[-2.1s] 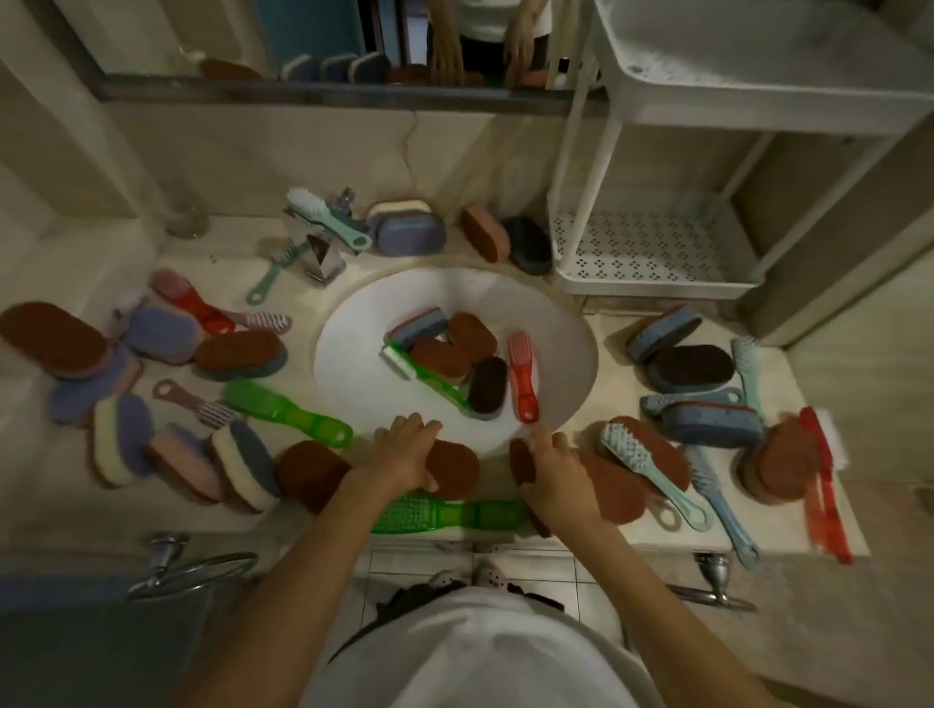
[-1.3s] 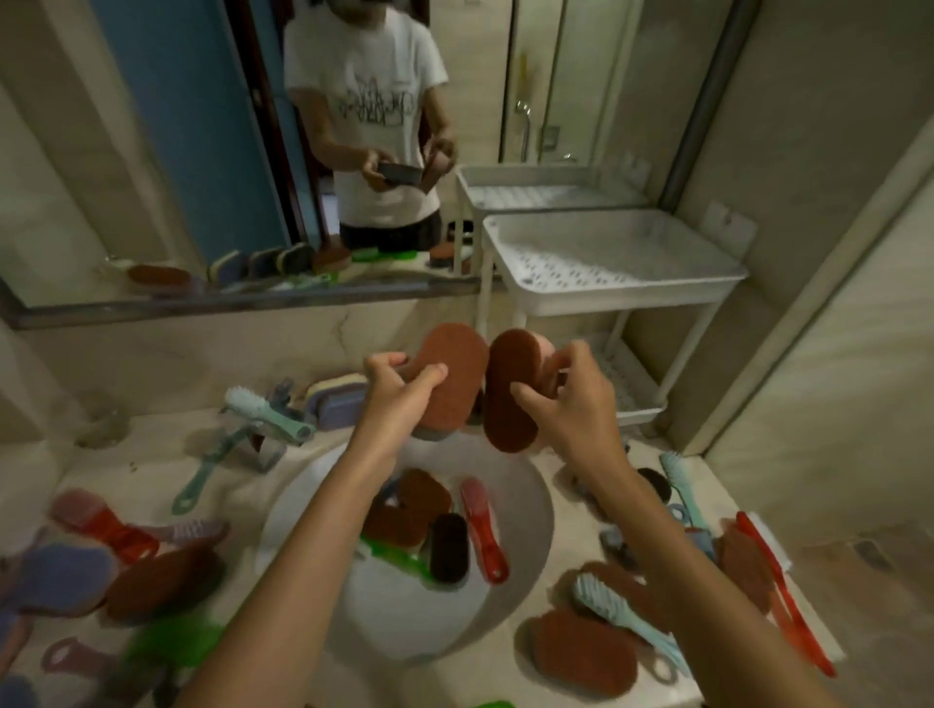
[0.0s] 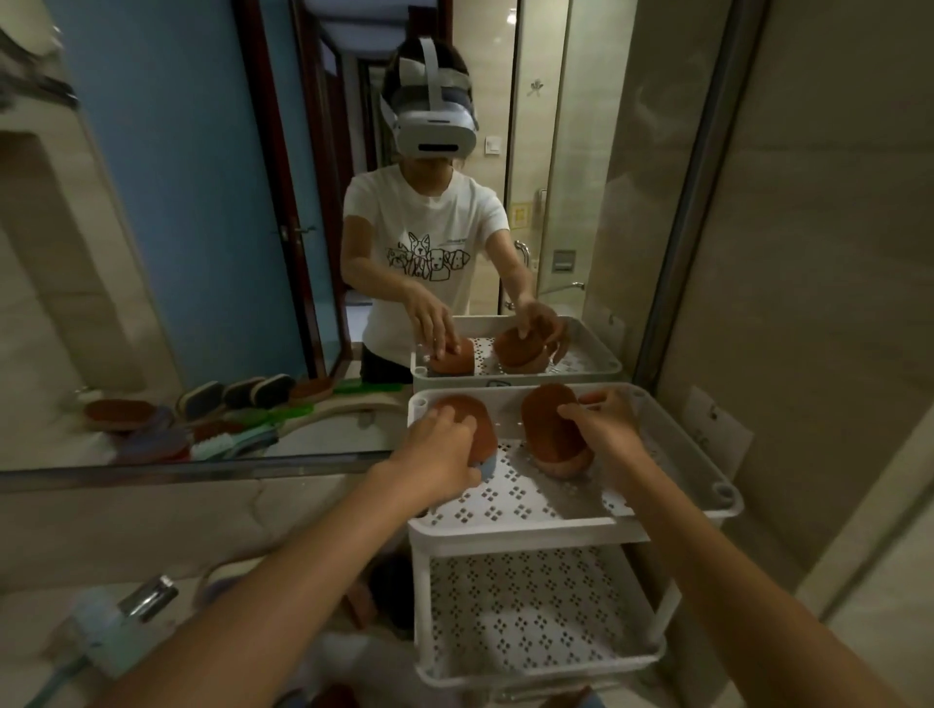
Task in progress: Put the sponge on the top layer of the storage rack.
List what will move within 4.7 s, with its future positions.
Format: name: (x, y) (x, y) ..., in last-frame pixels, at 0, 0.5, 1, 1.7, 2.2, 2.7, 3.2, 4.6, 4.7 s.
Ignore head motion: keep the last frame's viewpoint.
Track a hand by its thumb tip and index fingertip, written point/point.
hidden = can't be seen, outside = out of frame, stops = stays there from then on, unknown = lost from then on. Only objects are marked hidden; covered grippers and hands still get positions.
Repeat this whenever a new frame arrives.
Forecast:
pink sponge with brown top: (556, 429) (527, 427) (513, 433) (509, 429) (515, 438) stops
blue sponge with brown top: outside outside outside outside outside outside outside outside (558, 643)
blue sponge with brown top: outside outside outside outside outside outside outside outside (681, 643)
left hand: (481, 462)/(472, 420) (474, 461)/(456, 398) (474, 461)/(454, 399) (460, 431)/(440, 370) (438, 541)/(453, 544) outside outside (543, 672)/(521, 652) (546, 613)/(531, 588)
right hand: (558, 403)/(573, 398) (540, 408)/(546, 405) (507, 461)/(501, 408) (494, 463)/(503, 392) (535, 557)/(521, 501) outside outside outside (693, 692)/(734, 639)

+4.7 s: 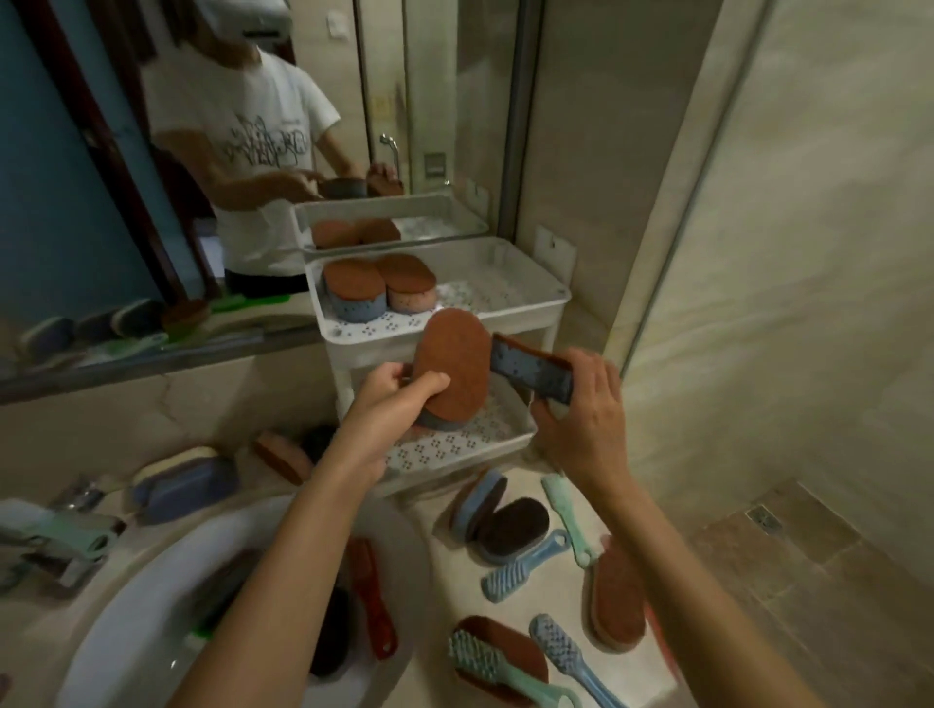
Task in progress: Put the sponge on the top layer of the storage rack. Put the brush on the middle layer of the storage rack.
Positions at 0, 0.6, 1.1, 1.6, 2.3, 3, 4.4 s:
blue sponge with brown top: (451, 368) (384, 232) (380, 241) (390, 238) (491, 231) (483, 261) (500, 271)
blue sponge with brown top: (531, 368) (457, 251) (445, 263) (446, 262) (454, 266) (443, 270) (455, 277)
left hand: (444, 368)/(432, 364) (379, 221)/(373, 230) (375, 235)/(372, 238) (387, 233)/(383, 236) (467, 276)/(469, 248) (455, 286)/(460, 260) (404, 588)/(415, 601)
right hand: (539, 391)/(559, 351) (469, 259)/(467, 221) (450, 274)/(440, 232) (442, 287)/(430, 256) (483, 261)/(498, 220) (481, 274)/(476, 248) (481, 620)/(485, 587)

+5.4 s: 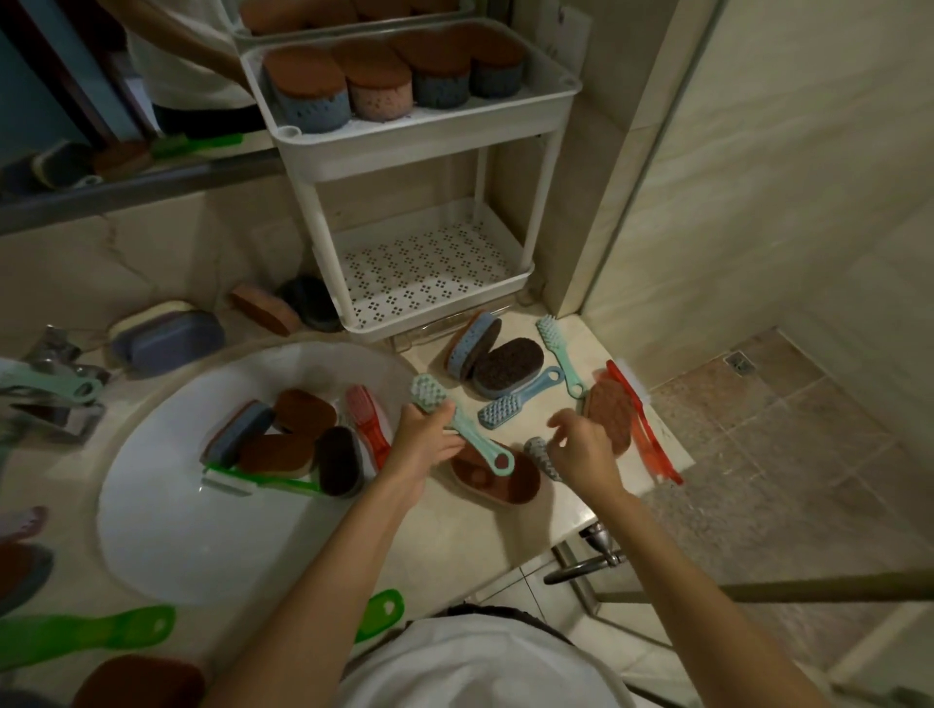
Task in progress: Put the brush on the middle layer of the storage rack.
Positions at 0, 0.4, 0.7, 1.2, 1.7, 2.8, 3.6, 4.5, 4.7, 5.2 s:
mint green brush: (461, 423) (450, 444) (422, 437) (401, 300) (392, 281) (354, 281) stops
blue brush: (543, 458) (549, 468) (554, 428) (468, 288) (457, 257) (416, 275) (385, 268) (380, 280) (380, 280) (376, 271)
left hand: (453, 401)/(448, 403) (449, 402)/(442, 412) (449, 432)/(432, 419) (413, 306)/(394, 284) (409, 282)/(394, 284) (360, 278)/(346, 280) (355, 279)/(347, 279) (344, 267)/(333, 267) (346, 270)/(329, 267) (384, 240)/(385, 249)
right hand: (549, 440)/(549, 424) (557, 475)/(565, 467) (560, 451)/(570, 433) (460, 298)/(470, 297) (447, 260)/(452, 250) (426, 264)/(419, 257) (387, 250)/(392, 251) (379, 256)/(376, 250) (377, 257)/(374, 250) (439, 257)/(424, 246)

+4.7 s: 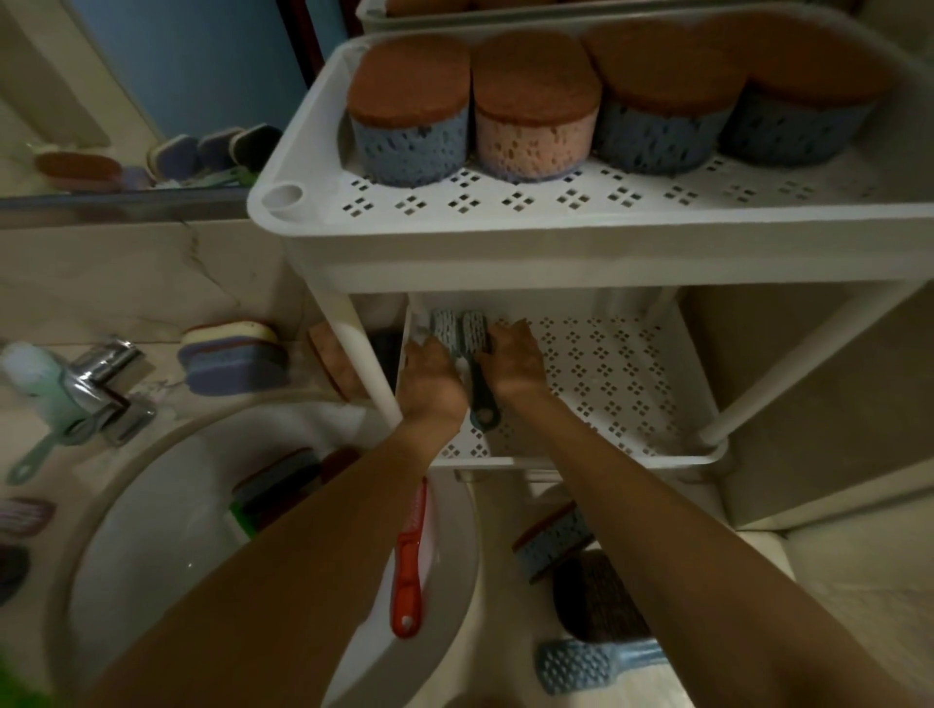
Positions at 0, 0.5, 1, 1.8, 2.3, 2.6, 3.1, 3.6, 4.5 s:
blue brush: (480, 371) (479, 350) stops
blue brush: (610, 660) (610, 660) (610, 660) (584, 687) (543, 627) (537, 610) (515, 584) (458, 425) (466, 406)
mint green brush: (733, 643) (733, 643) (733, 643) (733, 643) (733, 643) (725, 621) (718, 569) (572, 409) (504, 364)
left hand: (434, 352)/(421, 337) (479, 350)/(483, 355) (495, 668)/(515, 674) (470, 661)/(491, 663) (534, 606)/(522, 573) (546, 535)/(532, 516) (561, 548)/(540, 503) (470, 420)/(477, 414) (460, 402)/(468, 390)
right hand: (485, 341)/(489, 325) (559, 396)/(546, 364) outside/(609, 640) outside/(598, 657) (575, 651)/(562, 635) (708, 578)/(754, 561) (719, 591)/(742, 578) (559, 411)/(564, 407) (503, 345)/(500, 350)

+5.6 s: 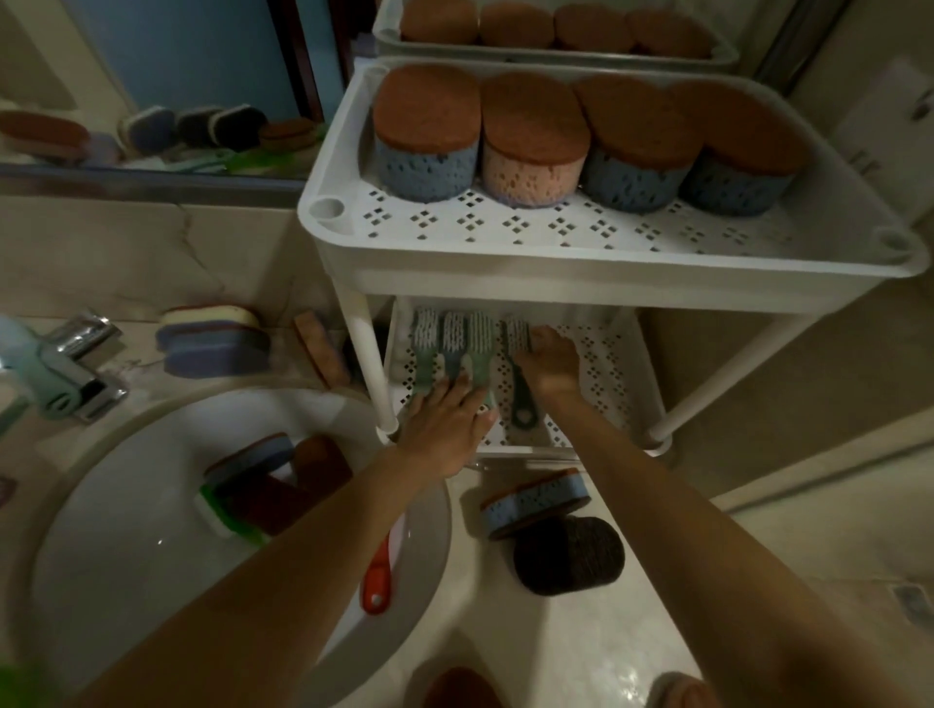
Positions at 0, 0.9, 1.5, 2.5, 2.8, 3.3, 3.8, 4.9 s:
blue brush: (520, 371) (508, 356) stops
dusty pink brush: hidden hidden outside outside outside outside outside (447, 473)
dusty pink brush: outside outside outside outside outside outside outside (524, 487)
left hand: (487, 406)/(485, 377) (461, 390)/(464, 387) (11, 665)/(45, 674) outside outside outside outside (471, 505)/(449, 556)
right hand: (519, 342)/(525, 338) (520, 371)/(508, 357) (159, 614)/(160, 620) outside outside outside outside (513, 456)/(497, 458)

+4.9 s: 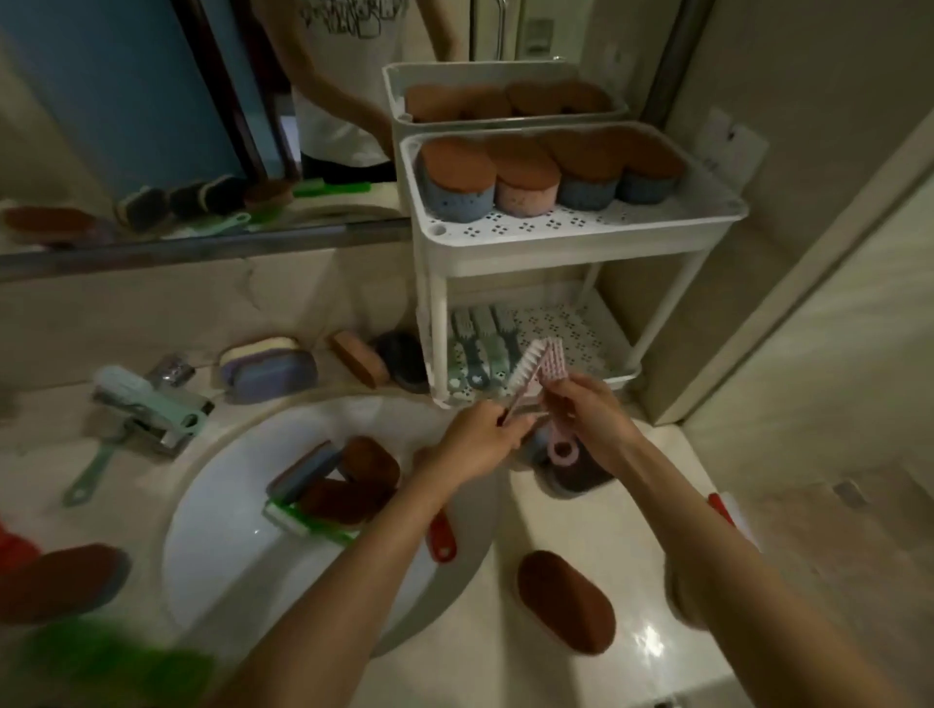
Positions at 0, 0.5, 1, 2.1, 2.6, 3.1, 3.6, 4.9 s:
dusty pink brush: (521, 380) (485, 331) (492, 339) (560, 329) (558, 329) (556, 327) (554, 328) hidden
dusty pink brush: (558, 400) (539, 334) (528, 338) (534, 329) (534, 329) (534, 329) (534, 329) hidden
left hand: (530, 411)/(527, 439) (482, 353)/(472, 354) (483, 346)/(494, 361) (526, 373)/(532, 342) (539, 369)/(532, 345) (525, 374)/(532, 342) (524, 371)/(533, 339) outside
right hand: (546, 382)/(535, 386) (534, 319)/(537, 323) (535, 328)/(534, 333) (563, 340)/(556, 352) (562, 340)/(558, 333) (557, 328)/(558, 316) (554, 327)/(550, 335) (63, 641)/(68, 643)

